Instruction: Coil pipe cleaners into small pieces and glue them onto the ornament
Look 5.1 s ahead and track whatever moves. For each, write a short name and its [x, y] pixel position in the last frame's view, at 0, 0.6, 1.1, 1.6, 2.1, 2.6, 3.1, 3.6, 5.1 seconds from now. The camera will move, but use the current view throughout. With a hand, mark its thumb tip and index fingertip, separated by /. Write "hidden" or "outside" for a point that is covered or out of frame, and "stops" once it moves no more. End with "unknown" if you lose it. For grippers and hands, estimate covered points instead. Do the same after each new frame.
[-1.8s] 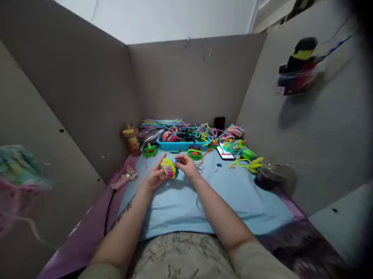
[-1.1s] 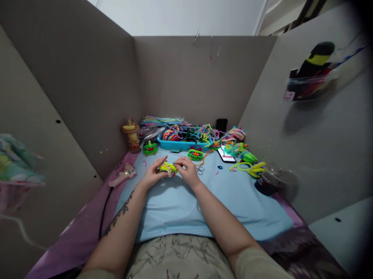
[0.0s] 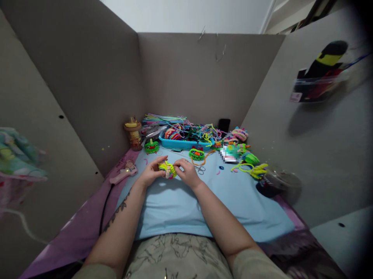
round multicolored pipe cleaner ornament: [168, 170] [169, 171] [170, 172] [168, 167] [167, 161] [168, 160] [169, 168] [169, 167] [168, 161]
left hand: [166, 174]/[167, 157] [167, 176]/[168, 161] [167, 176]/[169, 162] [170, 171]/[169, 165] [163, 167]/[167, 169] [163, 167]/[166, 167] [170, 173]/[166, 169] [170, 172]/[166, 169] [166, 171]/[170, 172]

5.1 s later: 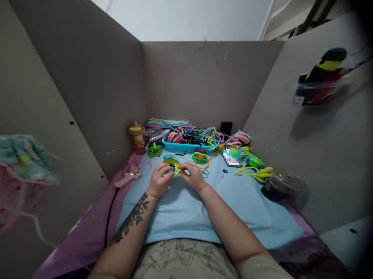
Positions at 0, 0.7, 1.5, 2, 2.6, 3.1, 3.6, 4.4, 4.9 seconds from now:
round multicolored pipe cleaner ornament: [173, 165] [172, 166] [172, 164] [171, 164] [171, 164] [173, 170] [174, 179] [174, 176] [178, 160]
left hand: [170, 174]/[175, 176] [171, 173]/[176, 172] [170, 174]/[176, 173] [170, 175]/[177, 173] [170, 173]/[177, 170] [174, 176]/[173, 172] [170, 179]/[168, 172] [170, 173]/[170, 167] [171, 148]/[178, 151]
right hand: [182, 170]/[178, 169] [180, 172]/[177, 173] [179, 173]/[176, 173] [180, 174]/[180, 176] [182, 173]/[178, 174] [181, 172]/[174, 170] [178, 173]/[175, 173] [179, 169]/[178, 172] [185, 155]/[183, 153]

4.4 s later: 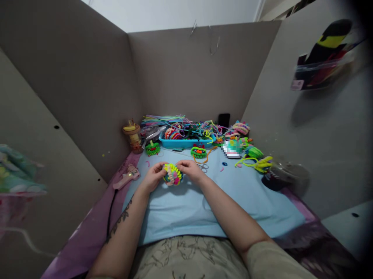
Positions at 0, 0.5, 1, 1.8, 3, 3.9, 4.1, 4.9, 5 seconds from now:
round multicolored pipe cleaner ornament: [173, 174] [175, 158] [178, 145] [174, 150] [178, 150] [177, 151] stops
left hand: [167, 171]/[168, 166] [167, 146]/[175, 149] [174, 148]/[172, 140] [177, 154]/[172, 146] [173, 148]/[175, 149] [170, 153]/[172, 150] [170, 154]/[172, 151] [169, 154]/[167, 149] [170, 153]/[167, 149]
right hand: [176, 166]/[176, 170] [182, 151]/[181, 150] [182, 152]/[185, 143] [181, 156]/[182, 148] [179, 158]/[180, 147] [184, 153]/[183, 147] [185, 152]/[184, 148] [182, 154]/[183, 154] [183, 154]/[183, 153]

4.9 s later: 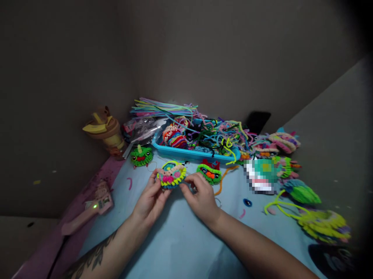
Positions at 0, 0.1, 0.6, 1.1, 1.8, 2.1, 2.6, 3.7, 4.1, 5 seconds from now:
round multicolored pipe cleaner ornament: [172, 175] [171, 175] [172, 176] [172, 185] [170, 186] [169, 186] [168, 185] [166, 188] [165, 184] [165, 184]
left hand: [161, 178]/[159, 170] [162, 179]/[159, 170] [167, 181]/[160, 172] [161, 183]/[162, 176] [163, 198]/[166, 173] [157, 193]/[157, 192] [157, 193]/[153, 192] [165, 202]/[163, 169] [162, 199]/[161, 169] [163, 199]/[161, 169]
right hand: [183, 184]/[184, 185] [184, 183]/[185, 183] [187, 182]/[186, 185] [183, 193]/[178, 183] [188, 188]/[178, 180] [181, 194]/[178, 180] [181, 193]/[176, 179] [197, 145]/[197, 139] [198, 114]/[197, 117] [200, 111]/[202, 111]

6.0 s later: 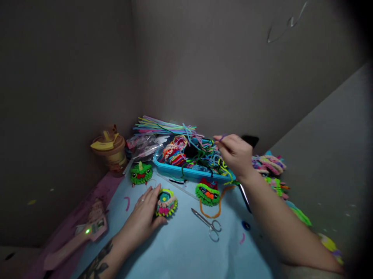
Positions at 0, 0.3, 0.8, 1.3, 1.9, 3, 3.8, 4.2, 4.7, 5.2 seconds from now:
purple pipe cleaner piece: [222, 139] [210, 161] [195, 189] hidden hidden hidden hidden hidden hidden hidden
mint green pipe cleaner piece: hidden hidden hidden hidden hidden hidden hidden [232, 111] [206, 133] hidden
tangle of colorful pipe cleaners: [208, 157] [208, 157] [208, 157] [208, 157] [209, 153] [201, 144] [198, 152] stops
left hand: [161, 215]/[161, 186] [161, 216]/[161, 187] [158, 214]/[160, 186] [159, 212]/[160, 187] [159, 211]/[160, 187] [157, 209]/[160, 186] [158, 209]/[160, 185] [156, 210]/[159, 185] stops
right hand: [215, 143]/[211, 140] [200, 163]/[196, 156] [214, 179]/[211, 174] [209, 161]/[207, 162] [226, 156]/[228, 144] [184, 154]/[183, 135] [212, 139]/[213, 137] [231, 118]/[227, 122] [220, 126]/[219, 127] [211, 127]/[213, 126]

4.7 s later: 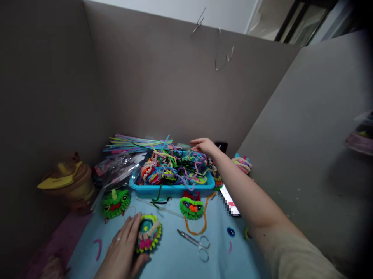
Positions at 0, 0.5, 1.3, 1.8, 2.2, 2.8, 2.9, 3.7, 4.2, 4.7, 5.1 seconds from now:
long light blue pipe cleaner: hidden hidden hidden hidden hidden hidden hidden [201, 103] [70, 248] [86, 224] [72, 235]
left hand: [139, 247]/[139, 215] [137, 249]/[139, 216] [141, 242]/[141, 214] [141, 243]/[141, 215] [140, 244]/[141, 215] [138, 244]/[140, 216] [139, 243]/[140, 215] [136, 247]/[143, 227] [135, 229]/[136, 229] [137, 226]/[137, 223] [135, 227]/[136, 226]
right hand: [194, 139]/[194, 139] [187, 140]/[189, 138] [202, 161]/[205, 163] [204, 182]/[201, 181] [199, 160]/[199, 159] [186, 160]/[187, 157] [187, 158]/[188, 156] [206, 149]/[204, 148] [163, 236]/[157, 240] [208, 168]/[208, 161] [207, 151]/[208, 149]

